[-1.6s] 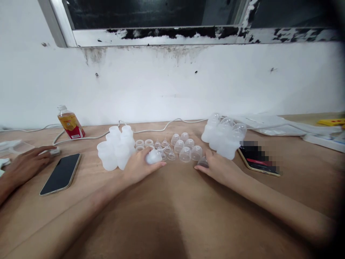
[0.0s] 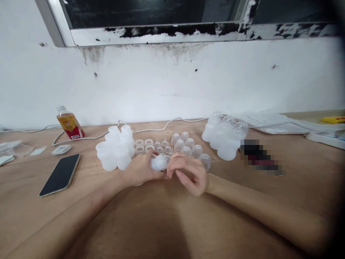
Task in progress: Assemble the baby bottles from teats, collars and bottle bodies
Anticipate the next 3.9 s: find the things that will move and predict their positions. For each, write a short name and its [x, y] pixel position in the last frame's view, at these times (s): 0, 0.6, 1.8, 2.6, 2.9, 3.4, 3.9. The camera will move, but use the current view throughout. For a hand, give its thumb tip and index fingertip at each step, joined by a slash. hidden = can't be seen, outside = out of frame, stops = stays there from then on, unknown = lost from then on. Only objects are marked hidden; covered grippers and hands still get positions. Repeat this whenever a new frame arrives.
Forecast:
frosted white bottle body: [150, 166] [148, 166] [93, 181] [102, 170] stops
translucent screw collar ring: [163, 163] [161, 159] [168, 181] [166, 180] [163, 176] [158, 172] [154, 167]
clear silicone teat: [169, 161] [169, 157] [170, 178] [169, 175] [164, 171] [168, 161] [166, 164]
left hand: [169, 177]/[159, 154] [166, 170]/[158, 153] [103, 184]/[92, 180] [123, 184]/[116, 169] [170, 185]/[165, 172] [161, 178]/[160, 167] [154, 170]/[156, 161]
right hand: [177, 171]/[168, 173] [163, 167]/[160, 153] [164, 179]/[168, 176] [161, 176]/[167, 175] [159, 172]/[160, 168] [166, 163]/[163, 160] [164, 166]/[166, 156]

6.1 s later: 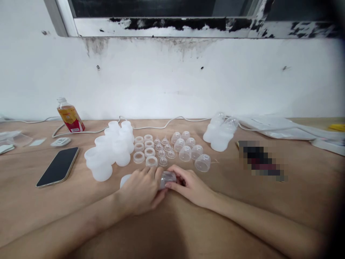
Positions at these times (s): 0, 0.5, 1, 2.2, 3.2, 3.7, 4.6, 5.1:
frosted white bottle body: [135, 182] [146, 173] [147, 178] [151, 185] [150, 178] [151, 177] [129, 162] [121, 170]
clear dome bottle cap: [169, 179] [182, 164] [189, 163] stops
translucent screw collar ring: [161, 181] [155, 170] [160, 173] [165, 181] [163, 174] [164, 171] [161, 184] [162, 184]
clear silicone teat: hidden [162, 166] [168, 171] [175, 182] [170, 174] [173, 171] [163, 182] [163, 181]
left hand: [165, 189]/[163, 177] [164, 180]/[158, 156] [163, 183]/[163, 161] [158, 191]/[160, 177] [160, 183]/[157, 169] [158, 182]/[158, 168] [135, 168]/[135, 152] [114, 167]/[120, 155]
right hand: [166, 184]/[168, 181] [182, 169]/[187, 161] [180, 165]/[182, 155] [171, 196]/[163, 194] [168, 192]/[162, 189] [170, 182]/[162, 178] [166, 193]/[155, 187] [164, 194]/[154, 186]

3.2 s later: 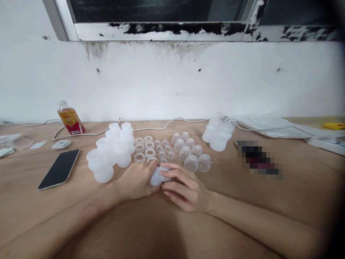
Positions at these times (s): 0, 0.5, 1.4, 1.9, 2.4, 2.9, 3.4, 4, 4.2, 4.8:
frosted white bottle body: [151, 179] [152, 177] [131, 163] [123, 171] [119, 167] stops
translucent screw collar ring: [164, 174] [165, 172] [162, 184] [163, 184] [165, 182] [163, 185] hidden hidden hidden hidden
clear silicone teat: [171, 174] [174, 171] [164, 182] [165, 181] [166, 181] [165, 183] [173, 171] [173, 165] [173, 164] hidden
left hand: [161, 183]/[158, 170] [159, 182]/[159, 169] [137, 168]/[136, 153] [116, 169]/[122, 156] [163, 196]/[167, 167] [171, 192]/[171, 167] [149, 180]/[152, 177] [140, 172]/[148, 166] stops
right hand: [169, 192]/[164, 189] [172, 182]/[163, 178] [168, 193]/[156, 187] [165, 194]/[155, 186] [163, 187]/[160, 179] [165, 178]/[161, 179] [172, 172]/[169, 170] [175, 165]/[170, 161] [171, 168]/[169, 167] [172, 171]/[173, 173]

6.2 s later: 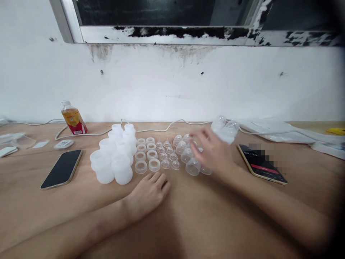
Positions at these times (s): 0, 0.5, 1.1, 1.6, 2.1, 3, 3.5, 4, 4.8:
frosted white bottle body: [226, 137] [229, 147] [154, 200] [152, 195] [156, 192] [158, 189] [159, 183] [156, 187] [101, 181]
clear dome bottle cap: [233, 127] [250, 124] [176, 180] [199, 176] [214, 176] [208, 171] stops
translucent screw collar ring: hidden [242, 133] [168, 187] [168, 185] [168, 187] [169, 182] [168, 181] [169, 182] [163, 188]
clear silicone teat: hidden hidden hidden [176, 181] [176, 183] [178, 181] [175, 179] [177, 179] [168, 187]
left hand: [163, 189]/[165, 188] [163, 188]/[168, 186] [170, 197]/[168, 185] [175, 192]/[166, 185] [174, 197]/[166, 185] [169, 197]/[167, 171] [169, 194]/[166, 167] [168, 196]/[164, 172] [105, 180]/[98, 161]
right hand: [192, 142]/[191, 136] [228, 125]/[245, 129] [170, 177]/[172, 180] [197, 184]/[198, 171] [204, 172]/[206, 154] [162, 186]/[164, 186] [181, 199]/[173, 191] [177, 186]/[166, 178] [165, 196]/[160, 180]

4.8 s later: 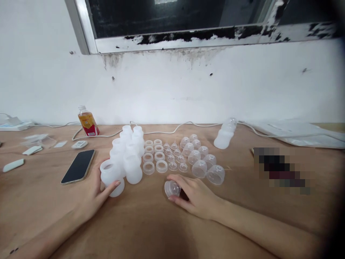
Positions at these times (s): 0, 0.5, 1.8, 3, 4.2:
frosted white bottle body: [223, 139] [223, 139] [223, 139] [224, 138] [182, 198]
clear dome bottle cap: [231, 124] [231, 124] [231, 124] [232, 122] [223, 185]
translucent screw collar ring: [171, 189] [166, 185] [166, 182] [164, 174] [163, 171]
translucent screw collar ring: [227, 131] [227, 131] [227, 131] [228, 129] [205, 189]
clear silicone teat: [176, 189] [175, 187] [179, 174] [176, 174] [176, 174]
right hand: [172, 197]/[167, 181] [171, 192]/[168, 181] [185, 179]/[182, 172] [224, 123]/[232, 116] [223, 195]/[214, 171]

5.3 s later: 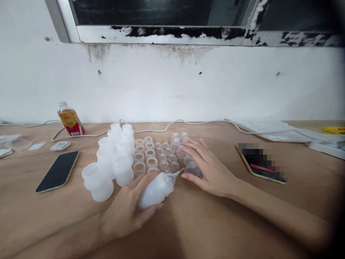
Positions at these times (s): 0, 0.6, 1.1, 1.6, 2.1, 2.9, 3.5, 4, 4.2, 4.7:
frosted white bottle body: [153, 193] [158, 190] [156, 185] [152, 222] [131, 198] [120, 179] stops
translucent screw collar ring: [165, 183] [171, 181] [169, 175] [172, 206] [169, 212] [171, 207] [166, 194] hidden hidden hidden
clear silicone teat: [174, 177] [175, 173] [175, 169] [179, 205] [172, 212] [174, 205] [169, 192] [177, 177] [178, 175] [178, 174]
left hand: [159, 203]/[161, 172] [169, 204]/[167, 182] [166, 193]/[162, 174] [161, 239]/[164, 203] [133, 203]/[132, 179] [134, 191]/[133, 169] [163, 198]/[173, 180] [143, 183]/[155, 173] [144, 183]/[155, 176] [145, 184]/[153, 180]
right hand: [182, 175]/[178, 152] [172, 198]/[164, 181] [172, 174]/[167, 163] [186, 216]/[172, 229] [180, 221]/[164, 211] [165, 207]/[167, 197] [169, 192]/[163, 191] [176, 177]/[177, 175] [179, 175]/[178, 175] [177, 175]/[173, 173]

